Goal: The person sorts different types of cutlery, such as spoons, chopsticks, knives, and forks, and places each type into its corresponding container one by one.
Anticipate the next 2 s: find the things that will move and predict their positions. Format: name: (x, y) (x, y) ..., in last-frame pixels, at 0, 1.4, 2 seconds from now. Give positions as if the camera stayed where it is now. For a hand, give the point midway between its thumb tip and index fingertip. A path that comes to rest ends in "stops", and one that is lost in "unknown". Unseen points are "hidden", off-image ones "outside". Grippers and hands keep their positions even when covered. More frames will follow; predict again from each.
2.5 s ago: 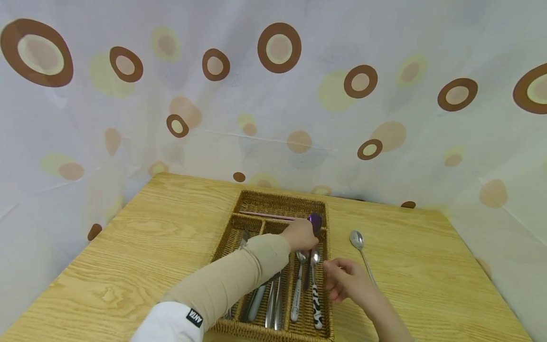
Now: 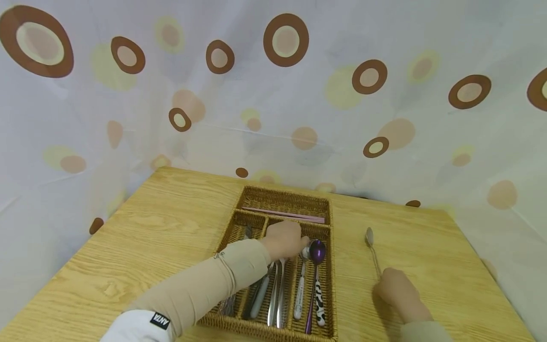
long silver spoon: hidden (337, 248) (321, 251)
left hand: (307, 247) (320, 233) (326, 240)

